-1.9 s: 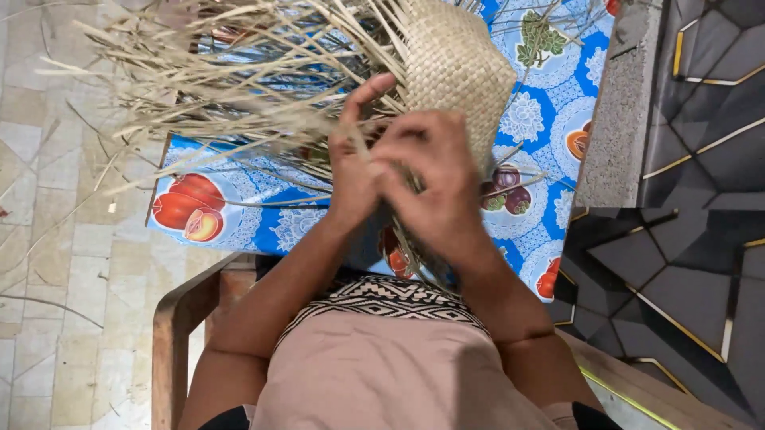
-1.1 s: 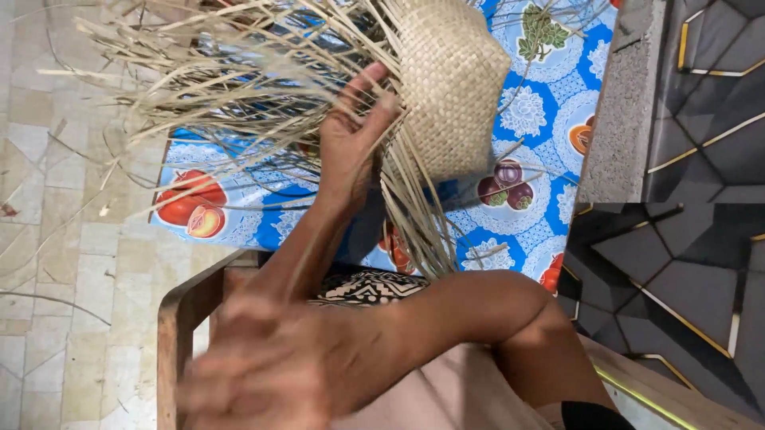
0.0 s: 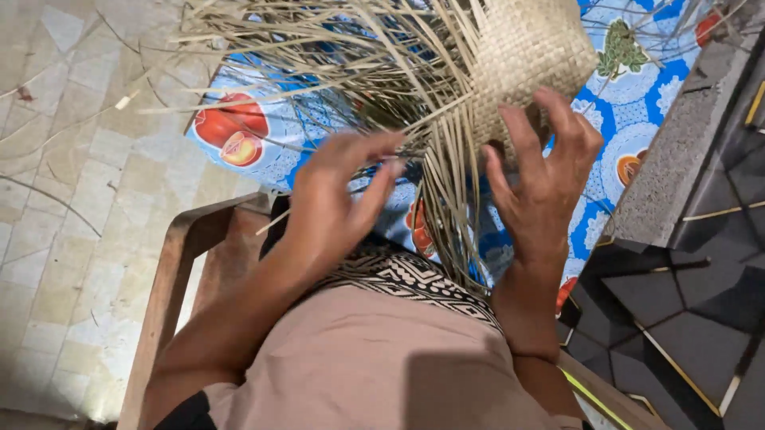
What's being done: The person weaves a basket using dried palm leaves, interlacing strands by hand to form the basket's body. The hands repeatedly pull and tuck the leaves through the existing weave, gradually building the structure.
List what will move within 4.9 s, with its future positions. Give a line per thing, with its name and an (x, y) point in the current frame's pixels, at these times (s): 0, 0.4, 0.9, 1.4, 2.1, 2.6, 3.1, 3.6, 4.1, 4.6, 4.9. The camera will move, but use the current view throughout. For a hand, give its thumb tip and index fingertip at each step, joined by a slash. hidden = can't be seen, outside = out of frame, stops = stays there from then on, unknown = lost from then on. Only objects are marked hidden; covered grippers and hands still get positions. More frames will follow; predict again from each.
woven palm leaf basket with loose strands: (524, 66) (515, 71) (513, 53) (527, 48) (532, 39) (581, 31) (579, 61) (570, 64) (568, 64) (562, 57) (554, 41)
left hand: (402, 173)/(406, 155) (326, 155)/(330, 154) (159, 202)/(156, 189) (432, 119)/(436, 120) (437, 122)/(446, 113) (496, 92)/(511, 83) (493, 112)/(503, 104) (484, 113)/(492, 116) (486, 121)/(485, 119) (470, 117)/(476, 120) (469, 111)/(471, 111)
right hand: (487, 136)/(504, 110) (479, 135)/(495, 106) (480, 133)/(494, 97) (470, 138)/(474, 107) (451, 99)/(448, 101) (505, 64)/(503, 62) (494, 120)/(497, 114) (485, 133)/(481, 116) (542, 129)/(555, 67) (486, 121)/(493, 90) (462, 111)/(467, 83)

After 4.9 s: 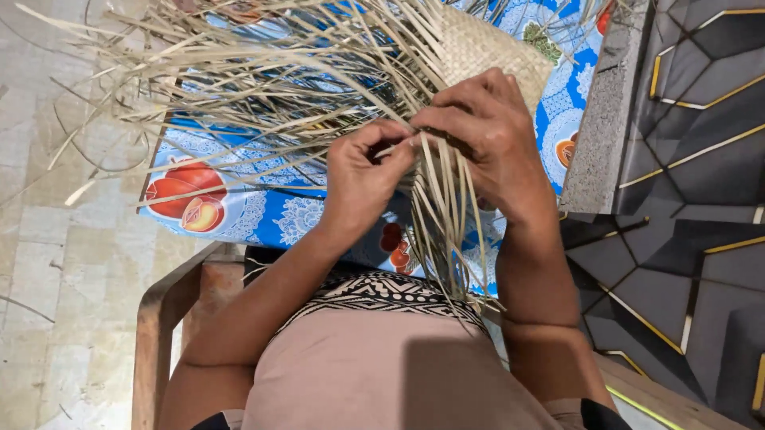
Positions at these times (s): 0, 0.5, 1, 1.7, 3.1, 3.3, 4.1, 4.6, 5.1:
woven palm leaf basket with loose strands: (482, 72) (482, 71) (492, 89) (486, 78) (463, 93) (475, 72) (469, 86) (465, 76) (464, 99)
left hand: (420, 141)/(421, 141) (421, 147)/(430, 134) (452, 83)/(467, 88) (413, 120)/(422, 128) (418, 112)/(419, 112) (413, 109)/(414, 105) (423, 106)/(429, 110) (421, 109)/(419, 118) (425, 113)/(417, 112)
right hand: (414, 146)/(413, 117) (422, 129)/(419, 119) (468, 51)/(463, 55) (425, 143)/(410, 136) (421, 82)/(418, 70) (429, 124)/(426, 120) (428, 86)/(426, 73) (428, 145)/(424, 134) (419, 94)/(424, 84)

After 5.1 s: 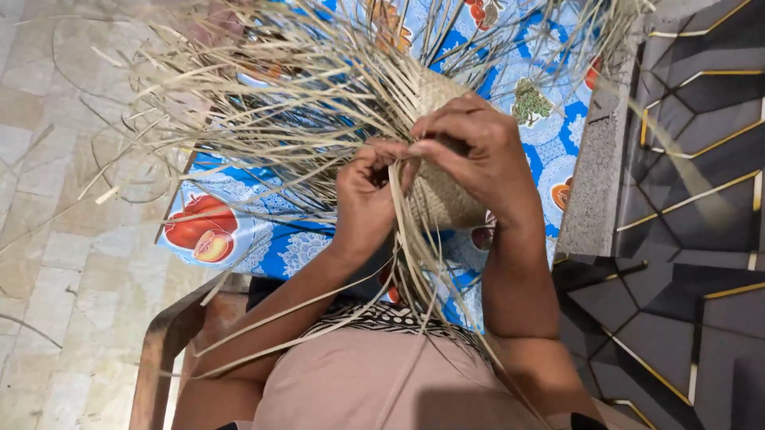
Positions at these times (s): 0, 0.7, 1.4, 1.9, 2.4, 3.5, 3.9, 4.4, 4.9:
woven palm leaf basket with loose strands: (448, 149) (454, 136) (444, 152) (436, 135) (458, 136) (452, 151) (449, 152) (468, 183) (466, 172)
left hand: (416, 160)/(409, 159) (417, 166)/(414, 179) (414, 162)/(410, 163) (399, 150)/(397, 165) (425, 125)/(416, 135) (381, 258)/(381, 206) (370, 165)/(379, 156) (392, 132)/(413, 125) (414, 173)/(408, 172)
right hand: (409, 145)/(413, 136) (434, 178)/(418, 179) (406, 145)/(405, 139) (415, 159)/(415, 155) (366, 222)/(383, 200) (444, 247)/(503, 220) (406, 266)/(410, 255) (368, 236)/(376, 263) (462, 284)/(457, 265)

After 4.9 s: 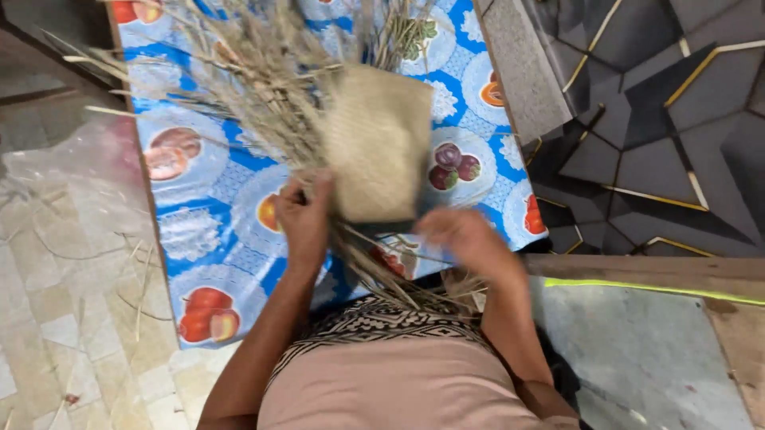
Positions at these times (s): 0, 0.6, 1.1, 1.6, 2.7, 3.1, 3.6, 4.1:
woven palm leaf basket with loose strands: (374, 143) (375, 163) (374, 160) (390, 182) (339, 152) (344, 139) (343, 127) (338, 131)
left hand: (330, 174)/(328, 175) (353, 214)/(353, 211) (387, 213)/(376, 209) (401, 234)/(395, 216) (334, 199)/(318, 193) (340, 195)/(347, 214) (342, 180)/(332, 168) (330, 186)/(315, 182)
right hand: (423, 239)/(415, 224) (436, 116)/(409, 132) (446, 116)/(425, 99) (354, 175)/(339, 128) (328, 173)/(313, 176) (337, 175)/(325, 179) (333, 169)/(323, 175) (319, 184)/(316, 181)

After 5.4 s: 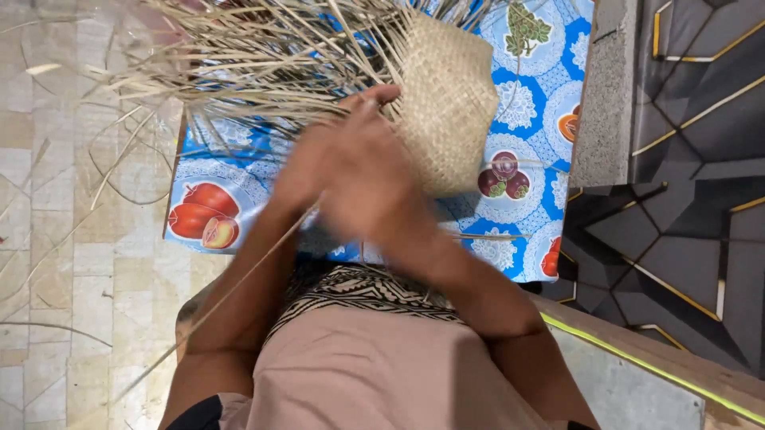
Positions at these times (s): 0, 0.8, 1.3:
left hand: (364, 96)/(387, 89) (377, 166)/(374, 166) (381, 155)/(383, 167)
right hand: (373, 145)/(365, 93) (412, 101)/(407, 89) (435, 116)/(431, 108)

